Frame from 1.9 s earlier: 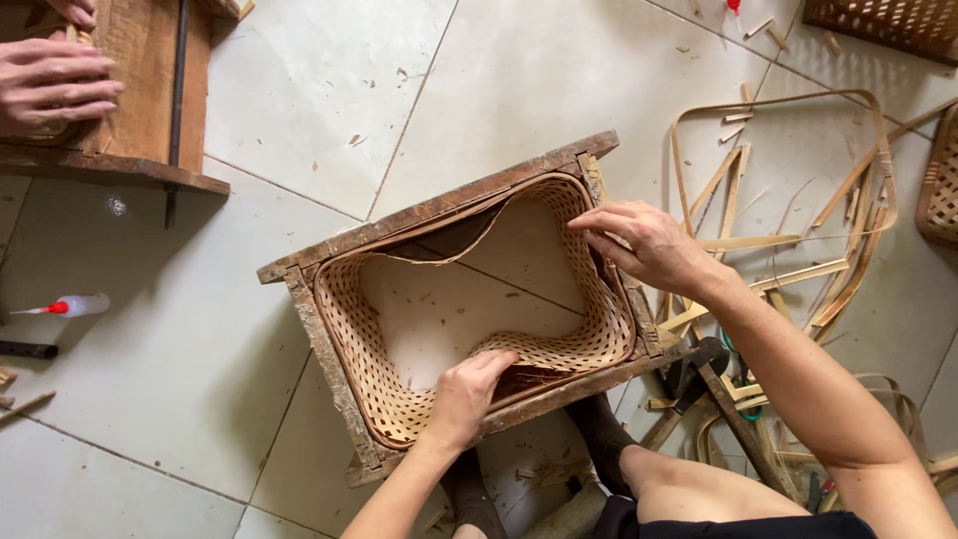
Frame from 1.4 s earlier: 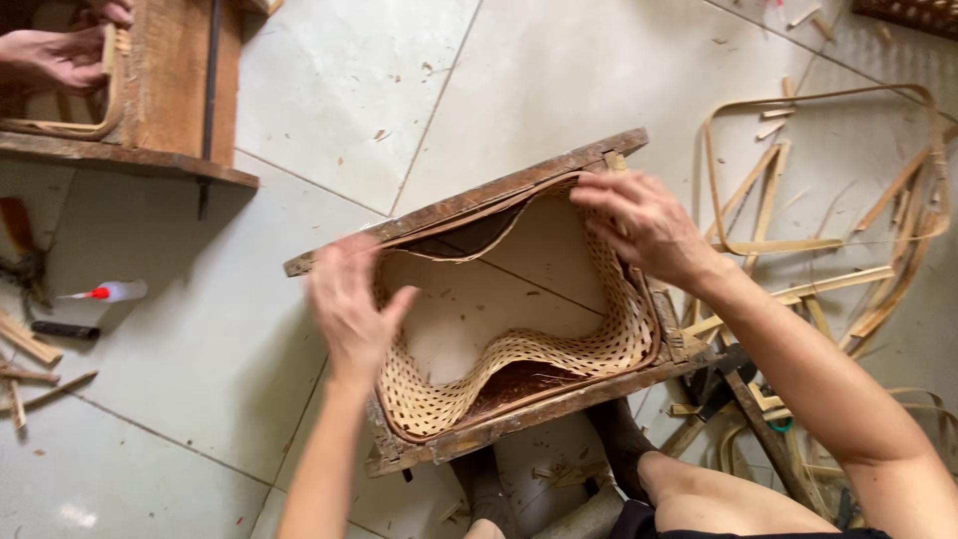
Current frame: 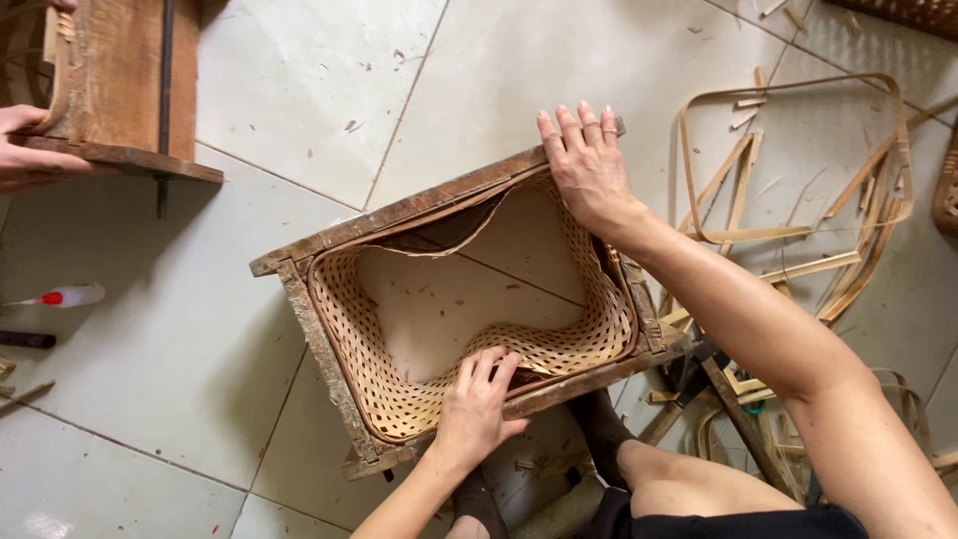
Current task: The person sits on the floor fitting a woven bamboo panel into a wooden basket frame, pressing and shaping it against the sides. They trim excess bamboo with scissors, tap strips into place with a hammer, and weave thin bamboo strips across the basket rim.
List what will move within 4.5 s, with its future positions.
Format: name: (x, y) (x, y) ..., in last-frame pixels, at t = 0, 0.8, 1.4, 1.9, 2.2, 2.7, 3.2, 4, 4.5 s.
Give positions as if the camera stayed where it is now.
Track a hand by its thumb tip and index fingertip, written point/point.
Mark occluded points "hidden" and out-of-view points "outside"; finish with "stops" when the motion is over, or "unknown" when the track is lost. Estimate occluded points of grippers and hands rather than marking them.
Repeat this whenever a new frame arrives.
woven bamboo panel: (531, 343) (537, 372) (535, 379) (518, 352) (509, 354) (505, 353) (504, 355) (534, 355) (529, 352)
left hand: (526, 426)/(516, 354) (524, 422)/(524, 367) (526, 425)/(516, 386) (474, 248)/(438, 177) (468, 233)/(439, 178) (469, 231)/(446, 174) (467, 232)/(446, 177) (504, 391)/(512, 351) (497, 373)/(509, 355)
right hand: (573, 162)/(545, 110) (489, 355)/(476, 354) (493, 377)/(477, 369) (493, 280)/(480, 258) (455, 256)/(447, 256) (447, 465)/(393, 408) (443, 269)/(428, 260) (537, 332)/(544, 300) (626, 365)/(620, 335)

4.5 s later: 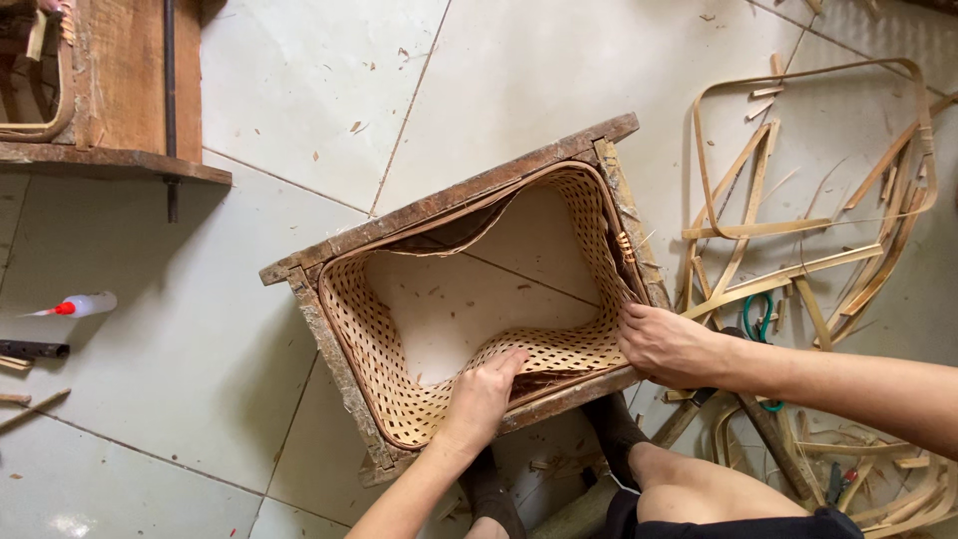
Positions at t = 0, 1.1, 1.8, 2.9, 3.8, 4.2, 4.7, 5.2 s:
woven bamboo panel: (542, 349) (512, 340) (507, 342) (488, 390) (523, 381) stops
rectangular bamboo hoop: (804, 72) (804, 72) (804, 72) (804, 72) (809, 64) (644, 205) (472, 195) (479, 217)
left hand: (509, 371)/(521, 352) (468, 228)/(440, 186) (442, 202)/(441, 184) (451, 227)/(438, 191) (470, 280)/(464, 256) (546, 285)/(538, 233) (548, 338)/(558, 322) (555, 353)/(562, 336)
right hand: (641, 360)/(634, 330) (461, 267)/(459, 253) (444, 272)/(433, 268) (488, 378)/(476, 354) (723, 182)/(731, 179) (900, 183)/(847, 202) (569, 157)/(551, 139) (508, 206)/(520, 194)

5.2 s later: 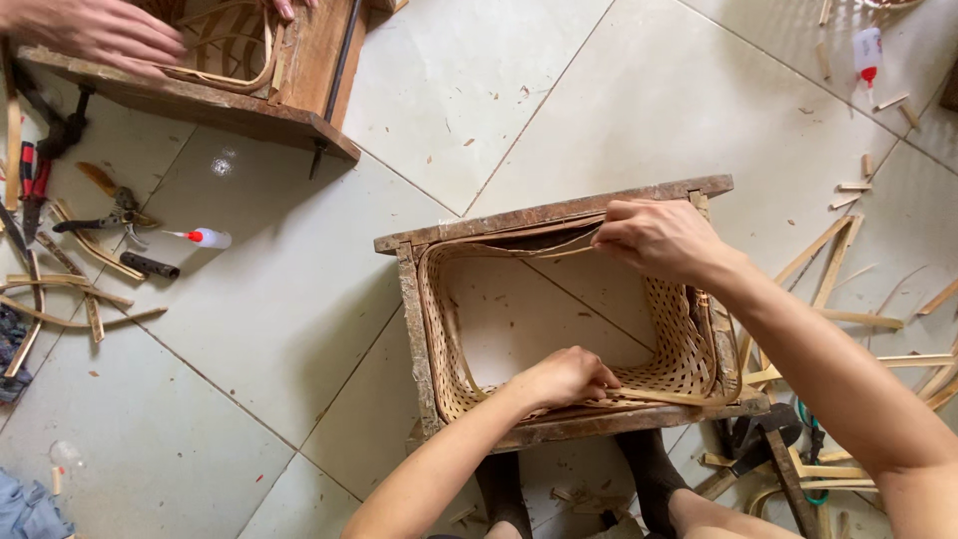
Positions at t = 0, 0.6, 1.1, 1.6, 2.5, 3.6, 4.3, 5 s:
woven bamboo panel: (636, 382) (636, 382) (636, 382) (636, 382) (636, 382) (567, 391) (570, 406) (565, 400)
rectangular bamboo hoop: (566, 252) (592, 238) (598, 253) (594, 375) (582, 372) (532, 377) (557, 399) (561, 378)
left hand: (603, 398)/(613, 384) (573, 386)/(575, 381) (683, 354)/(678, 306) (536, 288)/(537, 263) (522, 277)/(527, 280) (475, 395)/(467, 376) (524, 411)/(550, 405) (539, 301)/(548, 296)
right hand: (597, 247)/(607, 240) (648, 237)/(656, 230) (683, 279)/(665, 242) (684, 279)/(660, 249) (660, 316)/(651, 280) (567, 369)/(555, 362) (584, 396)/(564, 400) (565, 336)/(571, 339)

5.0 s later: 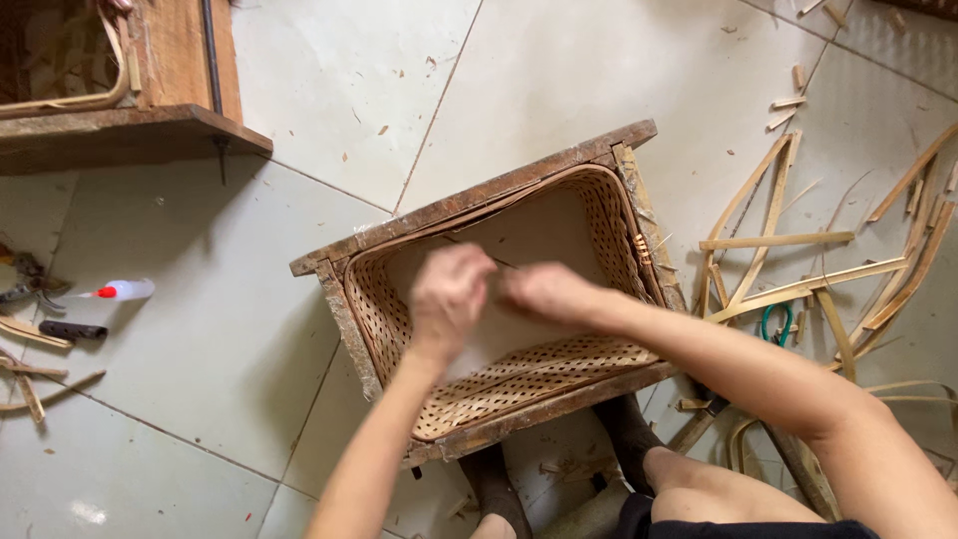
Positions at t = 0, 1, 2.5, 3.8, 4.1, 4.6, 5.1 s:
woven bamboo panel: (531, 370) (535, 371) (528, 381) (561, 370) (546, 361) (539, 359) (549, 369)
black-bladed knife: hidden hidden hidden (740, 440) (770, 462) (696, 368) (804, 298)
left hand: (484, 278)/(492, 271) (460, 226)/(461, 216) (513, 426)/(524, 405) (531, 409)/(542, 388) (554, 393)/(563, 375) (558, 394)/(564, 377) (548, 407)/(551, 385)
right hand: (520, 306)/(528, 308) (501, 217)/(495, 206) (739, 278)/(734, 265) (726, 467)/(746, 427) (758, 466)/(749, 453) (686, 375)/(665, 338) (782, 297)/(800, 272)

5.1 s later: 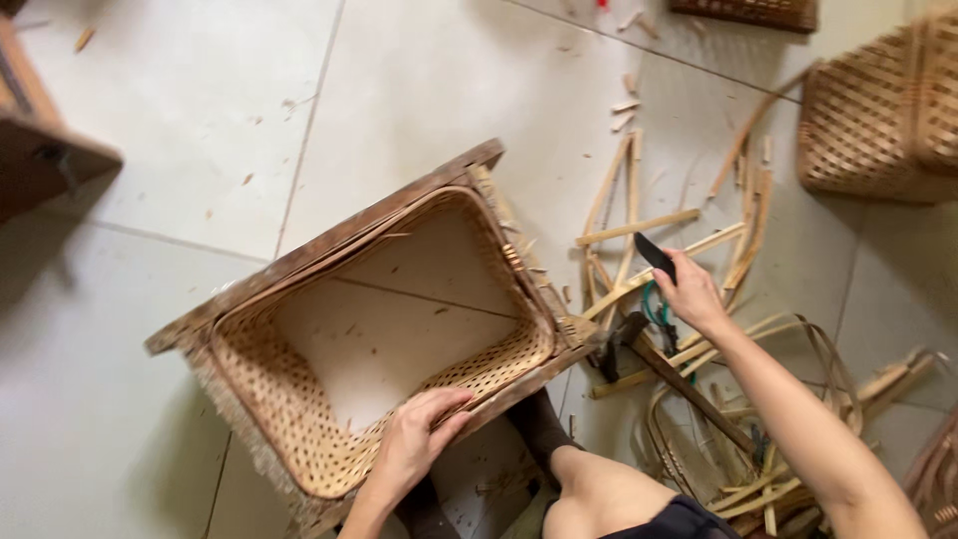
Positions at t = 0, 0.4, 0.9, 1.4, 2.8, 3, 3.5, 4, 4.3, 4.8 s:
woven bamboo panel: (457, 377) (459, 382) (461, 370) (438, 389) (472, 362) stops
green-handled scissors: (659, 314) (664, 316) (710, 323) (543, 343) (553, 360) (553, 359) (548, 353) (547, 354) (535, 361) (530, 364)
left hand: (463, 415)/(463, 393) (463, 418)/(464, 399) (468, 405)/(466, 386) (521, 402)/(534, 367) (473, 385)/(473, 378) (473, 383)/(472, 376) (472, 382)/(472, 376) (471, 381)/(471, 377) (470, 381)/(470, 377) (465, 399)/(470, 377)
right hand: (651, 266)/(660, 243) (650, 329)/(665, 311) (687, 334)/(696, 328) (562, 329)/(561, 313) (564, 383)/(553, 334) (561, 382)/(557, 334) (559, 375)/(555, 329) (560, 375)/(554, 330) (546, 381)/(539, 338) (548, 382)/(546, 345)

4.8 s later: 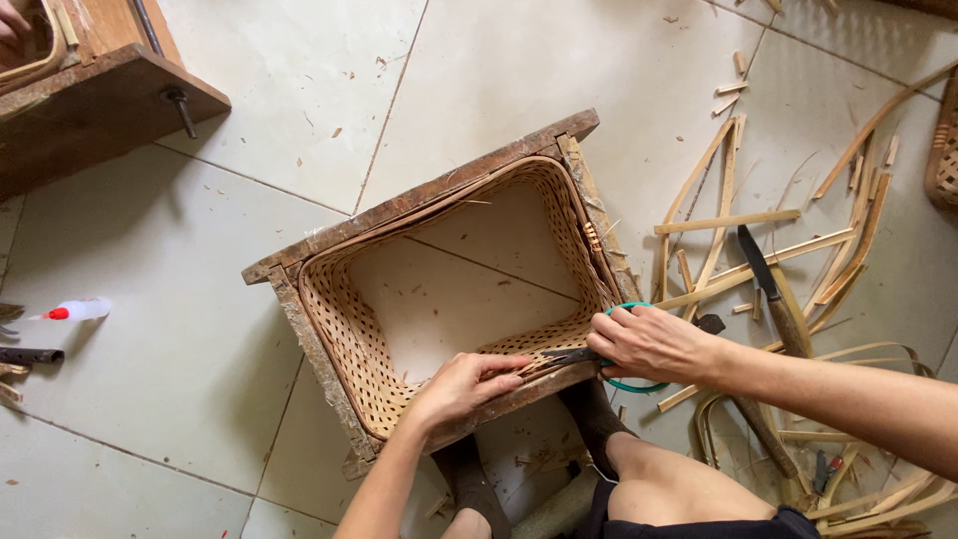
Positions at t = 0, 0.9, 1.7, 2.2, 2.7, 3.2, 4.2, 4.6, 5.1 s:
woven bamboo panel: (524, 344) (502, 358) (495, 353) (496, 352) (492, 354) (482, 360) (470, 363) stops
green-handled scissors: (593, 356) (576, 360) (562, 356) (547, 359) (544, 358) (536, 358) (508, 369) stops
left hand: (521, 381)/(527, 359) (483, 403)/(491, 375) (478, 392)/(485, 374) (480, 389)/(485, 372) (474, 390)/(477, 372) (440, 404)/(445, 385) (438, 400)/(437, 391) (438, 395)/(436, 388) (437, 393)/(431, 383)
right hand: (606, 377)/(610, 339) (593, 382)/(588, 342) (572, 373)/(572, 338) (562, 384)/(550, 338) (562, 374)/(549, 337) (545, 380)/(543, 340) (514, 396)/(516, 349) stops

